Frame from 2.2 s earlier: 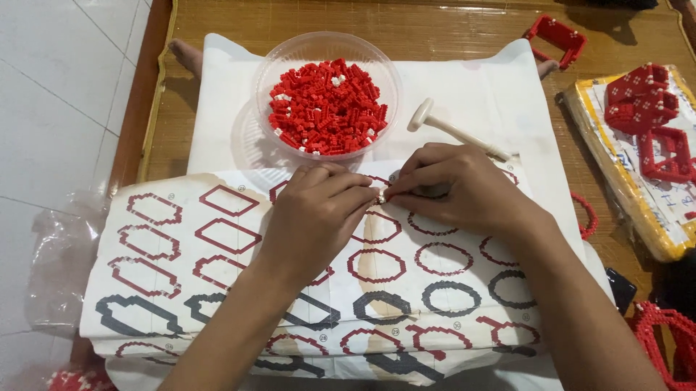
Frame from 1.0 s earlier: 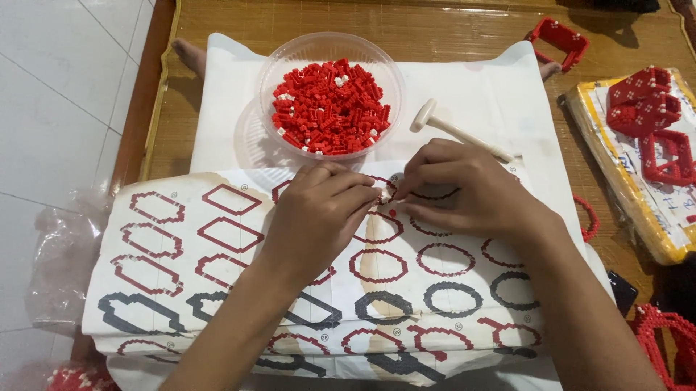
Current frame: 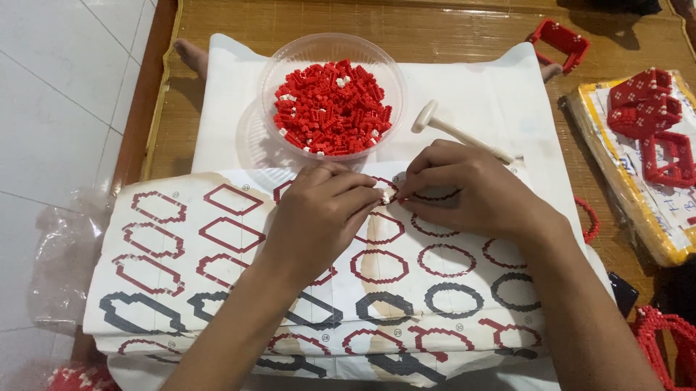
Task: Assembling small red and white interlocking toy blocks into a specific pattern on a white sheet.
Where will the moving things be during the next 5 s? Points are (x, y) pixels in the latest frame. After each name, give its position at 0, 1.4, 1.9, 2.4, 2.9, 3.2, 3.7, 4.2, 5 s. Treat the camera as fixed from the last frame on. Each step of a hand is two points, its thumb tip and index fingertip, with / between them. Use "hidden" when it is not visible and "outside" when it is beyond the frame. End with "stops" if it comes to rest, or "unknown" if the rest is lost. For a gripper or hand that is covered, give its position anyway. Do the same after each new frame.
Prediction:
right hand: (407, 209)/(403, 197) (400, 201)/(396, 195) (400, 201)/(398, 195) (395, 200)/(391, 196) (406, 197)/(392, 197) (394, 214)/(391, 203) (454, 141)/(434, 116) (489, 94)/(475, 87) (480, 96)/(469, 86)

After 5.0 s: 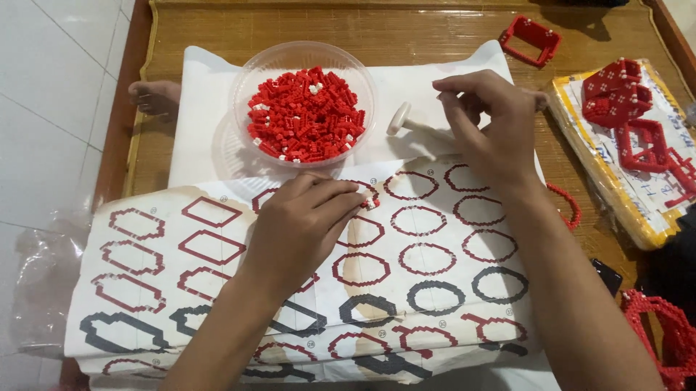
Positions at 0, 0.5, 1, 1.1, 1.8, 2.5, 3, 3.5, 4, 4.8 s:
red and white block assembly: (369, 202) (366, 200) (367, 201) (368, 201) (361, 198) (358, 213) (357, 216) (356, 215) (355, 216) (371, 209)
tiny red block: hidden hidden hidden hidden (380, 171) (373, 199) (371, 200) (369, 199) (369, 199) hidden
left hand: (356, 204)/(363, 197) (353, 204)/(360, 197) (334, 209)/(359, 196) (338, 208)/(359, 199) (342, 216)/(354, 201) (362, 215)/(360, 208) (366, 222)/(362, 204) (365, 220)/(362, 201) (366, 218)/(361, 202) (354, 213)/(368, 202)
right hand: (448, 96)/(437, 86) (337, 84)/(326, 84) (327, 73)/(318, 87) (332, 78)/(315, 98) (389, 179)/(376, 168) (381, 203)/(374, 197) (383, 205)/(376, 192) (381, 204)/(374, 193) (379, 203)/(376, 197) (446, 143)/(447, 112)

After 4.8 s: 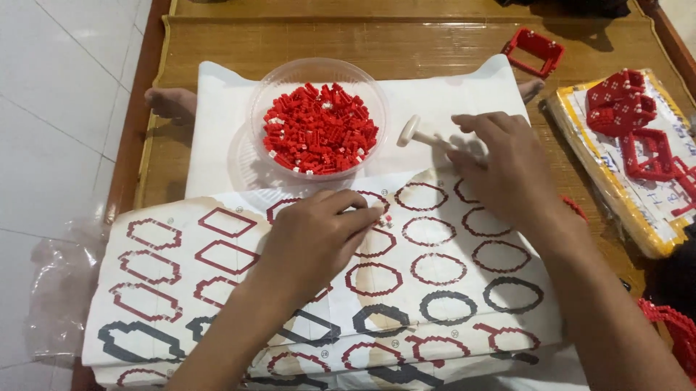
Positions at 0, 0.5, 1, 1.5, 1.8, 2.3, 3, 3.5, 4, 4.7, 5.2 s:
small white toy hammer: (442, 146) (431, 203) (437, 182) (432, 137) (423, 138) stops
tiny red block: hidden hidden hidden hidden hidden hidden hidden hidden (411, 177) (398, 202) (397, 201)
left hand: (367, 225)/(380, 214) (367, 222)/(381, 212) (365, 220)/(380, 215) (364, 223)/(380, 207) (363, 217)/(373, 211) (348, 221)/(375, 211) (359, 217)/(372, 213) (361, 217)/(372, 215) (371, 221)/(374, 216) stops
right hand: (455, 156)/(455, 126) (453, 203)/(429, 198) (455, 195)/(436, 184) (444, 140)/(435, 125) (403, 114)/(389, 108) (369, 116)/(334, 136) (353, 127)/(343, 138) (352, 128)/(345, 140) (417, 184)/(412, 172) (407, 214)/(404, 212) (406, 211)/(397, 195)

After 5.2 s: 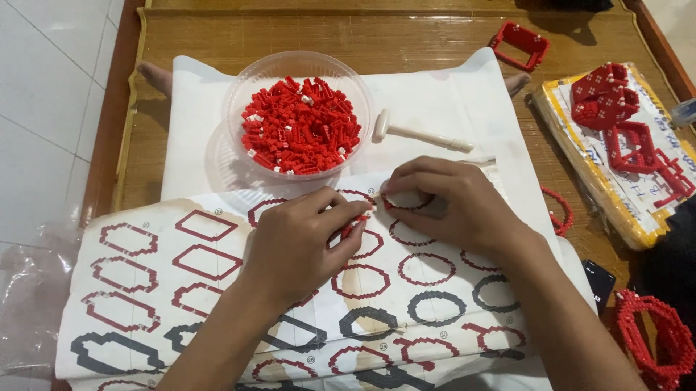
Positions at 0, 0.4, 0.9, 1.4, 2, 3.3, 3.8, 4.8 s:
red and white block assembly: (357, 222) (355, 226) (353, 227) (352, 227) (348, 233) (373, 233) (370, 227) (375, 220)
left hand: (359, 220)/(366, 209) (363, 223)/(368, 208) (367, 224)/(366, 205) (367, 224)/(366, 206) (363, 227)/(363, 209) (361, 231)/(371, 227) (360, 230)/(371, 222) (350, 229)/(364, 223)
right hand: (392, 209)/(383, 192) (377, 210)/(378, 206) (379, 207)/(378, 201) (378, 210)/(375, 202) (377, 215)/(373, 213) (434, 130)/(427, 119) (432, 119)/(424, 108) (381, 146)/(361, 125)

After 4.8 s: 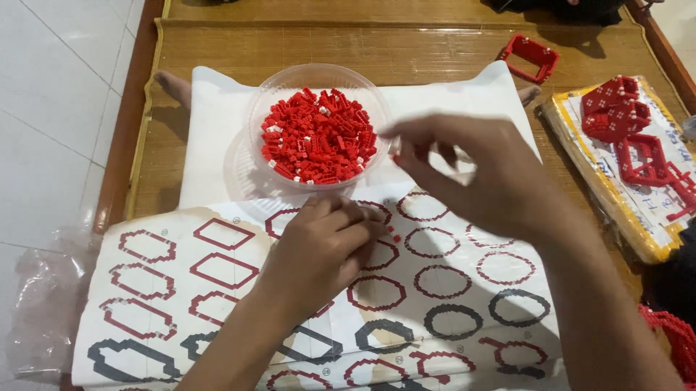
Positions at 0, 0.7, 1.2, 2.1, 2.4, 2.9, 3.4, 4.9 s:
small white toy hammer: (432, 150) (432, 150) (432, 150) (432, 150) (432, 150) (432, 150) (432, 150) (449, 238)
red and white block assembly: (390, 232) (363, 247) (362, 247) (362, 247) (361, 248) (360, 249) (358, 250) (390, 241)
small red block: (393, 150) (392, 225) (392, 225) (391, 225) (391, 225) (390, 226) (386, 226) hidden
right hand: (401, 160)/(382, 140) (396, 233)/(394, 220) (399, 232)/(393, 219) (397, 232)/(392, 220) (401, 235)/(394, 224) (398, 238)/(390, 228) (395, 231)/(398, 224) (467, 244)/(445, 229)

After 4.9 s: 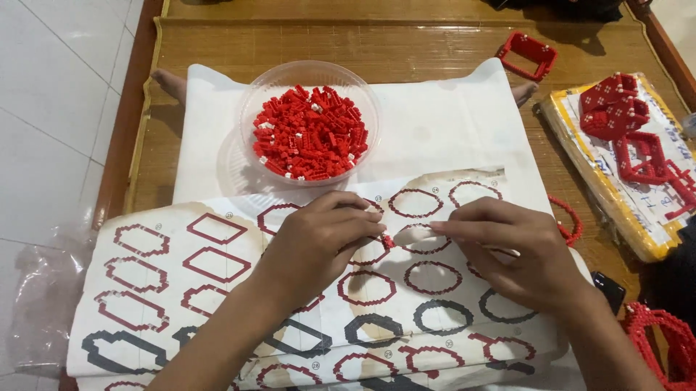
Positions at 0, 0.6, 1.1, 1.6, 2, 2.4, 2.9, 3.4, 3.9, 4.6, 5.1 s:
small white toy hammer: (435, 231) (427, 219) (421, 219) (391, 211) (378, 209) (374, 210) (364, 211) (394, 207) (420, 228) (446, 116) (436, 115)
left hand: (369, 243)/(381, 232) (375, 239)/(386, 213) (342, 237)/(351, 223) (339, 230)/(336, 211) (338, 232)/(338, 202) (334, 240)/(332, 196) (331, 241)/(330, 200) (331, 234)/(331, 207) (333, 233)/(346, 221) (328, 227)/(339, 212) (326, 223)/(338, 214)
right hand: (458, 239)/(434, 224) (438, 226)/(418, 212) (430, 224)/(416, 214) (397, 212)/(385, 204) (390, 210)/(376, 200) (386, 213)/(371, 204) (378, 215)/(365, 209) (412, 215)/(397, 207) (439, 233)/(427, 225) (451, 134)/(445, 110) (440, 120)/(439, 108)

